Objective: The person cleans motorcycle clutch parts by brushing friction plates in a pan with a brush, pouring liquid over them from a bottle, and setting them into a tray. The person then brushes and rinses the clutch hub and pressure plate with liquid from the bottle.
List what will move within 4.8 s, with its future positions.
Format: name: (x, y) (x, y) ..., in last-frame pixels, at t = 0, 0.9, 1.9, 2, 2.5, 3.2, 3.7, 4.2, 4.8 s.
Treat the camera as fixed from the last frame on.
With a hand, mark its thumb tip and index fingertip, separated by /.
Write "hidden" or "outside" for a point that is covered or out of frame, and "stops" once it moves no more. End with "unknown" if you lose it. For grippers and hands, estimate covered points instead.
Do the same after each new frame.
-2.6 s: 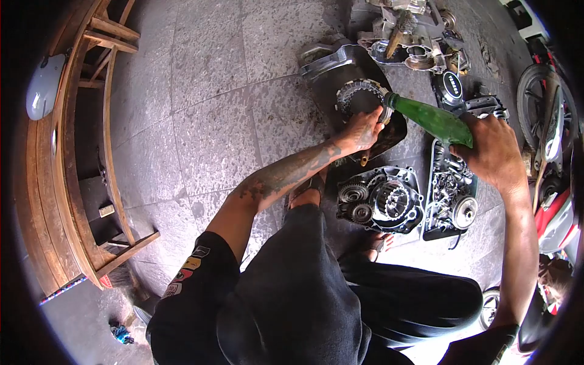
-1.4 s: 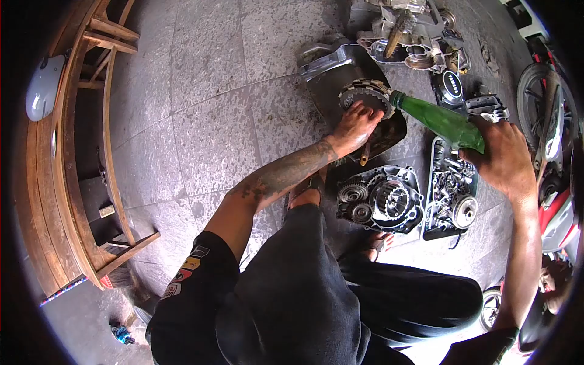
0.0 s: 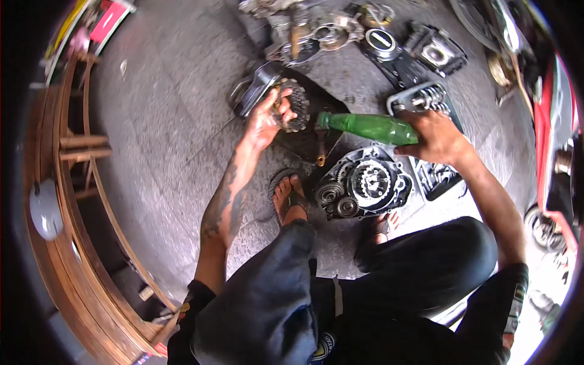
green plastic bottle: (372, 128) (497, 235) (480, 243) (479, 245) (479, 245) (478, 241) (477, 241) (476, 238) (459, 190)
stack of clutch friction plates: (290, 105) (295, 106) (437, 154) (445, 168) (448, 181) (441, 181) (431, 175) stops
left hand: (273, 89)/(292, 92) (299, 105)/(295, 102) (436, 162)/(435, 154) (446, 173)/(444, 166) (451, 175)/(449, 176) (444, 170)/(443, 173) (433, 164)/(434, 150) (445, 140)/(442, 134) (367, 179)/(358, 168)
right hand: (401, 149)/(401, 118) (477, 248)/(480, 238) (463, 243)/(466, 238) (461, 244)/(466, 240) (463, 245)/(465, 241) (463, 242)/(463, 237) (462, 242)/(462, 237) (457, 239)/(463, 233) (431, 203)/(445, 190)

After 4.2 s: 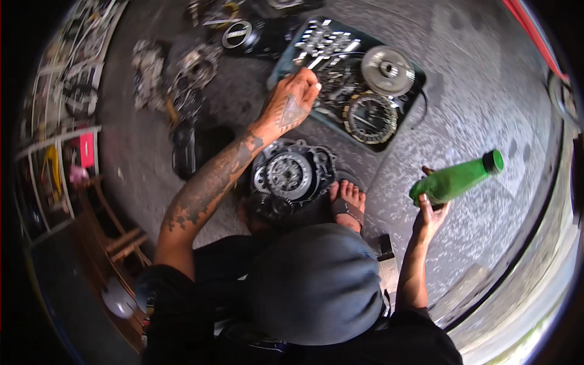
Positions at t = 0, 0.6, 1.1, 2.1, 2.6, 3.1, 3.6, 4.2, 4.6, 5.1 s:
green plastic bottle: (452, 181) (360, 136) (358, 146) (228, 106) (242, 115) stops
round metal clutch hub: (288, 174) (288, 174) (288, 177) (279, 173) (272, 173) (265, 179) (174, 196) (189, 179) (192, 174) (193, 168)
left hand: (318, 84)/(311, 80) (273, 178)/(260, 172) (277, 175)/(267, 167) (264, 172)/(264, 168) (255, 171)/(256, 167) (254, 171)/(255, 165) (160, 189)/(166, 183) (185, 188)/(185, 178) (173, 188)/(181, 173) (174, 180)/(182, 167)
right hand: (421, 193)/(441, 174) (344, 168)/(363, 138) (342, 179)/(361, 141) (252, 124)/(242, 94) (269, 120)/(253, 95) (251, 183)/(246, 177) (163, 198)/(156, 198) (175, 191)/(170, 189) (229, 168)/(217, 157) (227, 177)/(221, 174)

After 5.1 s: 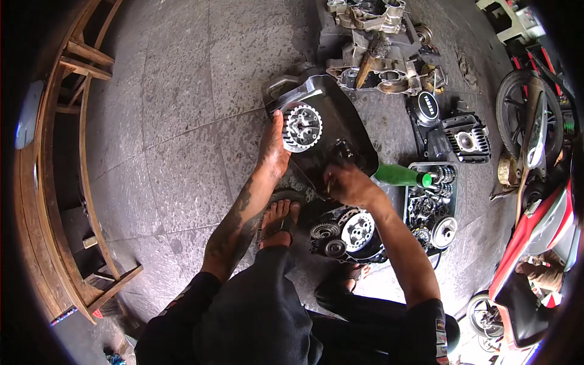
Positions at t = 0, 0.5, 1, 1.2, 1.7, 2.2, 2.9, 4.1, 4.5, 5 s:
round metal clutch hub: (300, 127) (307, 126) (302, 122) (307, 126) (307, 126) (308, 121) (301, 110) (307, 114) (304, 116) (308, 119)
wooden-handled paintbrush: (334, 173) (344, 139) (359, 134) (355, 137) (339, 115) (364, 131) (351, 141) (369, 142) (353, 147) (317, 153)
left hand: (276, 111)/(294, 110) (288, 106)/(304, 112) (280, 108)/(293, 112) (290, 106)/(302, 116) (288, 110)/(299, 116) (294, 110)/(299, 115) (278, 96)/(292, 96) (282, 103)/(296, 101) (281, 106)/(292, 105) (289, 109)/(303, 112)
right hand: (331, 185)/(329, 175) (335, 137)/(334, 134) (354, 132)/(353, 130) (348, 136)/(349, 135) (327, 118)/(330, 119) (360, 127)/(363, 127) (341, 138)/(347, 142) (370, 135)/(367, 134) (350, 142)/(348, 142) (317, 151)/(315, 146)

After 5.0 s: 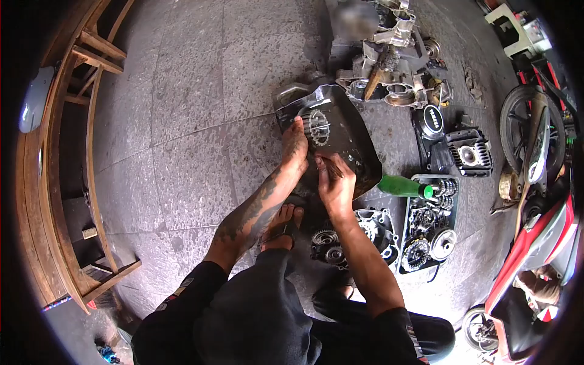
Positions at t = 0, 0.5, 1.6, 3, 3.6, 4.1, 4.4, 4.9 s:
round metal clutch hub: (316, 127) (319, 123) (327, 132) (323, 120) (318, 123) (317, 130) (322, 133) (318, 129)
wooden-handled paintbrush: (324, 161) (351, 101) (353, 85) (377, 132) (347, 159) (368, 155) (357, 141) (370, 162)
left hand: (298, 116)/(311, 120) (305, 115)/(309, 113) (328, 144)/(329, 123) (305, 120)/(312, 112) (291, 116)/(305, 111) (295, 122)/(307, 118) (303, 120)/(313, 120) (293, 116)/(307, 114)
right hand: (324, 159)/(322, 153) (341, 100)/(346, 102) (351, 75)/(354, 80) (381, 126)/(377, 126) (342, 160)/(346, 159) (370, 152)/(368, 150) (348, 136)/(349, 135) (366, 158)/(365, 155)

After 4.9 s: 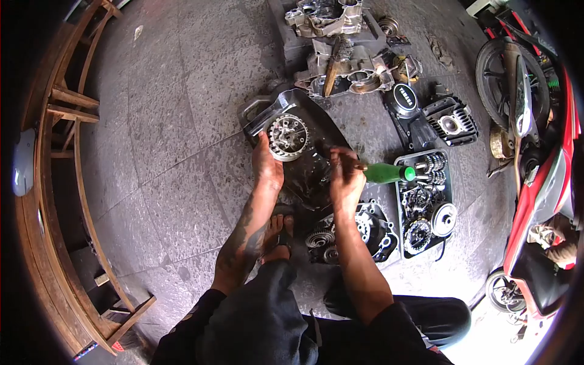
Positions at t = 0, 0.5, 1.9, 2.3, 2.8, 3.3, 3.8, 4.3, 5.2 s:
green plastic bottle: (385, 172) (385, 172) (385, 164) (373, 126) (378, 160) (392, 157) (385, 138) (386, 135) (370, 142)
round metal clutch hub: (287, 137) (294, 135) (296, 136) (289, 128) (303, 142) (306, 142) (309, 146) (312, 146) (311, 141)
wooden-handled paintbrush: (342, 158) (313, 192) stops
left hand: (259, 130)/(273, 125) (285, 135)/(287, 126) (284, 131)/(294, 126) (296, 135)/(288, 116) (306, 152)/(301, 129) (304, 161)/(316, 144) (305, 162)/(318, 150) (305, 163)/(319, 152) (307, 157)/(318, 148)
right hand: (336, 155)/(335, 152) (332, 160)/(332, 146) (367, 173)/(388, 162) (376, 159)/(388, 134) (404, 185)/(401, 145) (425, 180)/(418, 143) (415, 156)/(411, 123) (418, 148)/(407, 112) (407, 149)/(397, 120)

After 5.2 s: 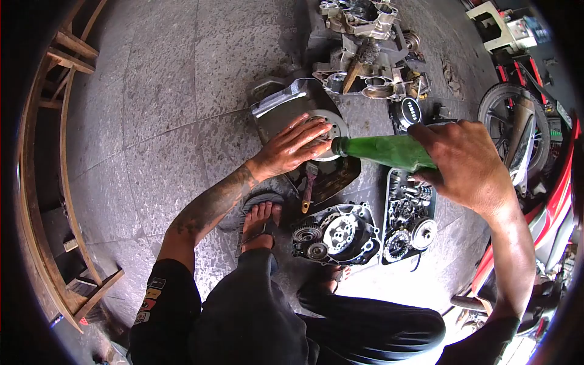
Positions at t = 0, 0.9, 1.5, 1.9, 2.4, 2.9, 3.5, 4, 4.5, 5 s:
green plastic bottle: (388, 151) (392, 158) (395, 163) (393, 144) (386, 147) (385, 152) (386, 155) (399, 152) (396, 149) (385, 158)
round metal clutch hub: (324, 135) (317, 120) (320, 131) (320, 136) (313, 129) (316, 130) (316, 130) (314, 125) (312, 123) (310, 122)
left hand: (316, 151)/(331, 144) (313, 149)/(324, 129) (318, 141)/(312, 117) (321, 139)/(318, 123) (317, 144)/(315, 120) (319, 143)/(317, 121) (318, 141)/(314, 119) (295, 120)/(301, 112) (291, 111)/(311, 112) (289, 111)/(306, 111)
right hand: (426, 167)/(423, 139) (413, 180)/(407, 162) (419, 182)/(417, 153) (426, 168)/(428, 142) (415, 169)/(418, 140) (415, 176)/(416, 142) (415, 173)/(418, 147) (426, 174)/(429, 144) (428, 178)/(430, 142) (415, 183)/(415, 149)

